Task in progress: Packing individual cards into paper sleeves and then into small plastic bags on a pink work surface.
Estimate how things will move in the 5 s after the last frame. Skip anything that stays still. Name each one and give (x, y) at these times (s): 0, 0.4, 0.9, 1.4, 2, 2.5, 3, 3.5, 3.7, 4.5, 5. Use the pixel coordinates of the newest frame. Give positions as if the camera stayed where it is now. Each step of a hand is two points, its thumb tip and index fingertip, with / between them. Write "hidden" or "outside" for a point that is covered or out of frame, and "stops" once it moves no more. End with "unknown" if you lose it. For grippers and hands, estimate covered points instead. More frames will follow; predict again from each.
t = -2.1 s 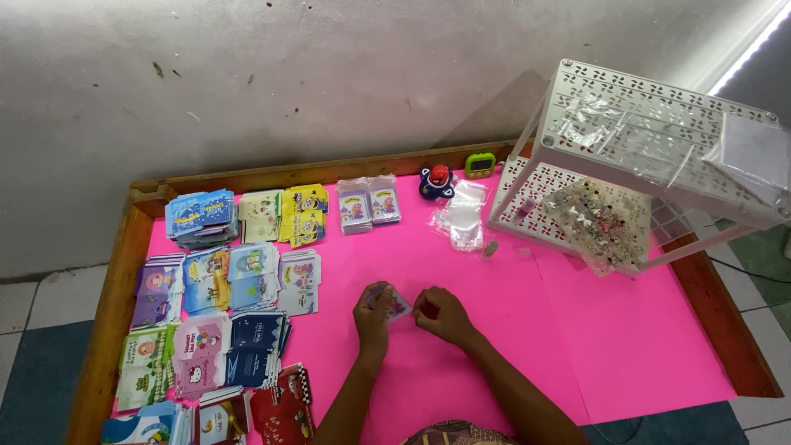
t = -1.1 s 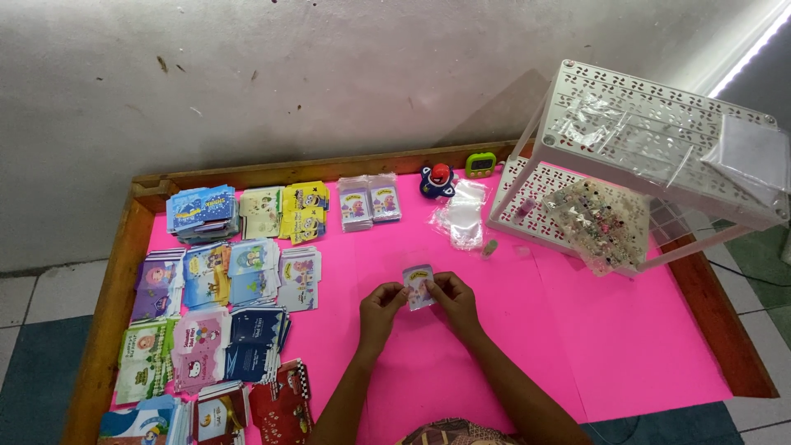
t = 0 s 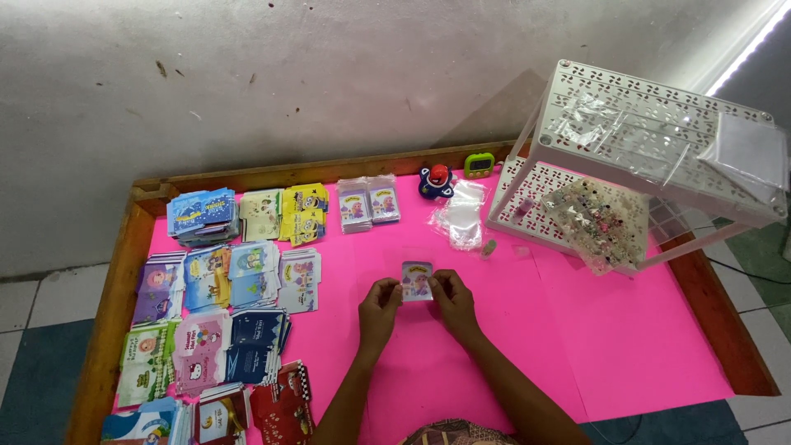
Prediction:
cartoon envelope in clear plastic bag: (417, 281) (413, 276) (413, 276) (399, 296) (403, 289) (407, 287) (403, 292) (406, 276) (410, 255) (384, 201) (384, 203)
left hand: (400, 288)/(400, 285) (400, 290)/(399, 290) (401, 288)/(402, 288) (385, 281)/(387, 282) (386, 278)/(382, 273) (390, 283)/(389, 280) (385, 280)/(387, 279) (391, 280)/(386, 275) (394, 282)/(389, 275) (404, 288)/(397, 278) (404, 290)/(397, 279)
right hand: (432, 279)/(430, 280) (424, 285)/(423, 286) (429, 283)/(426, 283) (415, 298)/(413, 294) (416, 292)/(415, 293) (419, 289)/(418, 293) (416, 295)/(415, 296) (427, 282)/(423, 285) (429, 264)/(426, 267) (396, 206)/(401, 205) (395, 205)/(398, 202)

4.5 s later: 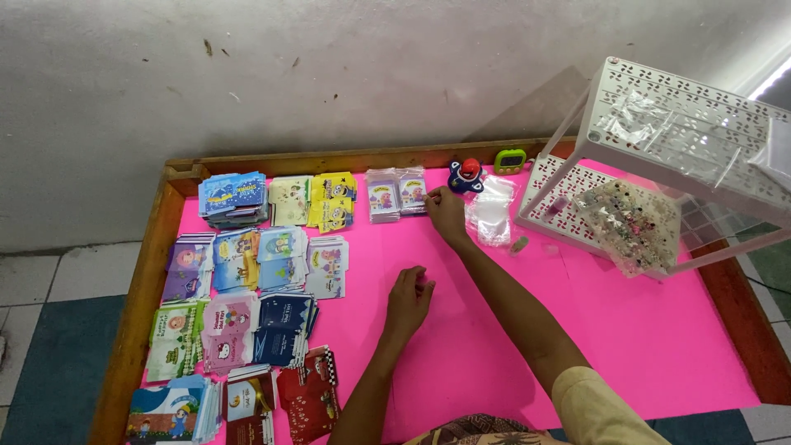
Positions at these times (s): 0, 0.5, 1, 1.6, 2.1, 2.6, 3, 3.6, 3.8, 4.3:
unfolded white printed paper sleeve: (324, 268) (324, 268) (324, 268) (324, 268) (320, 253) (348, 241) (449, 302) (447, 298) (447, 304) (446, 308)
left hand: (431, 281)/(423, 271) (431, 283)/(423, 272) (428, 281)/(422, 270) (356, 264)/(344, 256) (335, 258)/(329, 255) (339, 237)/(339, 242) (448, 277)/(435, 285) (443, 280)/(437, 281) (444, 285)/(442, 284) (444, 289)/(442, 286)
right hand: (423, 199)/(428, 198) (424, 197)/(427, 194) (419, 208)/(415, 199) (440, 298)/(439, 281) (442, 299)/(440, 279) (447, 297)/(447, 278) (469, 271)/(456, 268) (460, 279)/(456, 273) (454, 283)/(452, 277) (452, 288)/(451, 277)

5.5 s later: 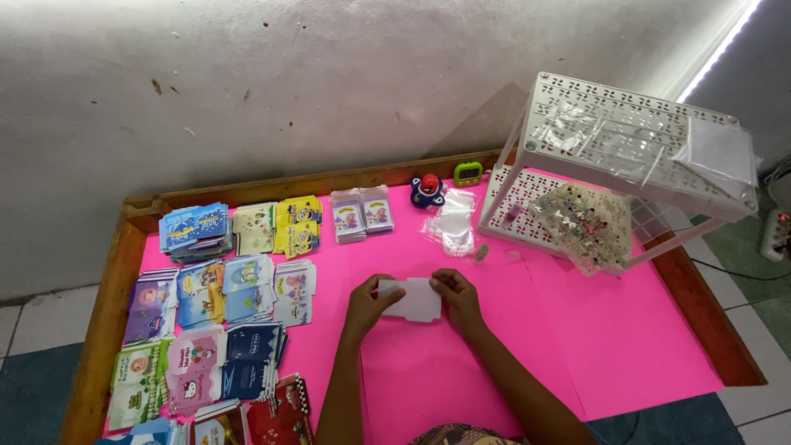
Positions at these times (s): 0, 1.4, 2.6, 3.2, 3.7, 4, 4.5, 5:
small glue stick: (482, 252) (485, 254) (411, 316) (408, 320) (430, 289) (430, 287) (409, 320) (407, 319)
right hand: (430, 281)/(432, 274) (477, 258)/(492, 258) (403, 323)/(406, 314) (400, 323)/(401, 317) (423, 292)/(427, 287) (423, 290)/(427, 285) (402, 326)/(402, 317) (401, 326)/(400, 316)

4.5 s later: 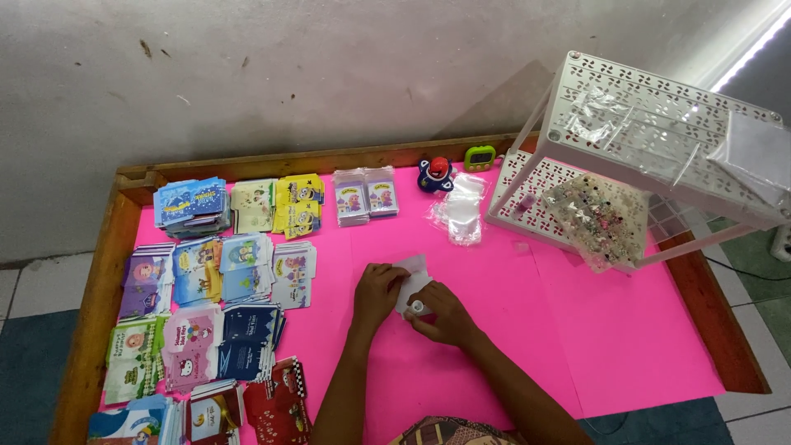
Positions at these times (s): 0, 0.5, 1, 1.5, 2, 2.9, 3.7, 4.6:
small glue stick: (417, 308) (415, 307) (439, 275) (439, 279) (425, 300) (441, 273) (425, 299) (442, 274)
right hand: (409, 313)/(410, 305) (409, 313)/(408, 303) (432, 279)/(437, 273) (429, 284)/(435, 277) (417, 305)/(422, 298) (432, 277)/(438, 271) (415, 303)/(417, 296) (433, 276)/(437, 268)

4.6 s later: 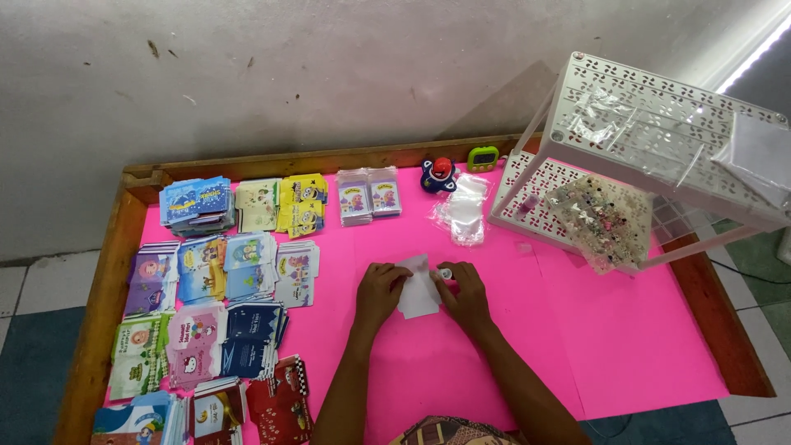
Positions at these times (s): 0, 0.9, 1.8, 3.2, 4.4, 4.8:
small glue stick: (444, 274) (443, 276) (438, 288) (428, 302) (427, 305) (437, 283)
right hand: (434, 276)/(439, 268) (437, 278)/(441, 274) (430, 292)/(435, 285) (420, 306)/(420, 297) (420, 311)/(420, 303) (431, 286)/(432, 274)

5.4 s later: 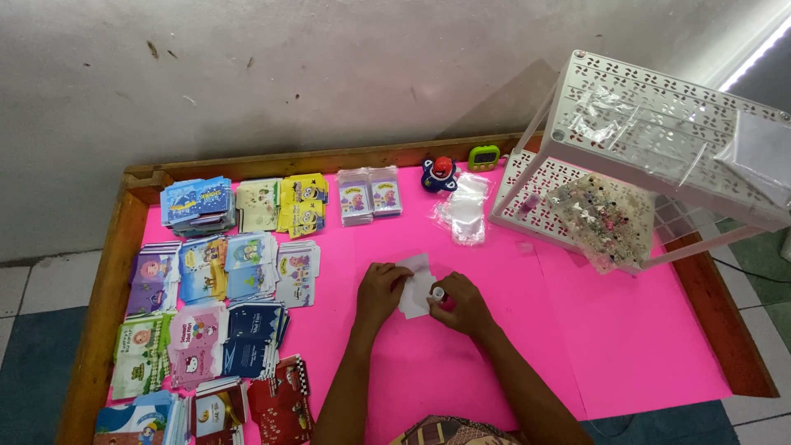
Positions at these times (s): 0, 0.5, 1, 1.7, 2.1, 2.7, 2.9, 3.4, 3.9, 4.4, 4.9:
small glue stick: (436, 295) (416, 312) (438, 279) (435, 297) (426, 304) (442, 275) (451, 261) (496, 245) stops
left hand: (403, 277)/(410, 277) (404, 277)/(410, 277) (403, 277)/(410, 276) (403, 277)/(410, 277) (403, 277)/(410, 277) (403, 277)/(410, 278) (402, 277)/(411, 279) (399, 279)/(410, 279) (405, 282)/(414, 283) (414, 295)/(403, 297) (418, 321)/(417, 309)
right hand: (428, 298)/(433, 292) (411, 318)/(411, 307) (432, 283)/(436, 275) (427, 302)/(430, 296) (418, 307)/(418, 298) (436, 276)/(439, 268) (451, 270)/(460, 266) (489, 252)/(503, 241) (488, 253)/(507, 243) (483, 276)/(488, 266) (432, 317)/(430, 304)

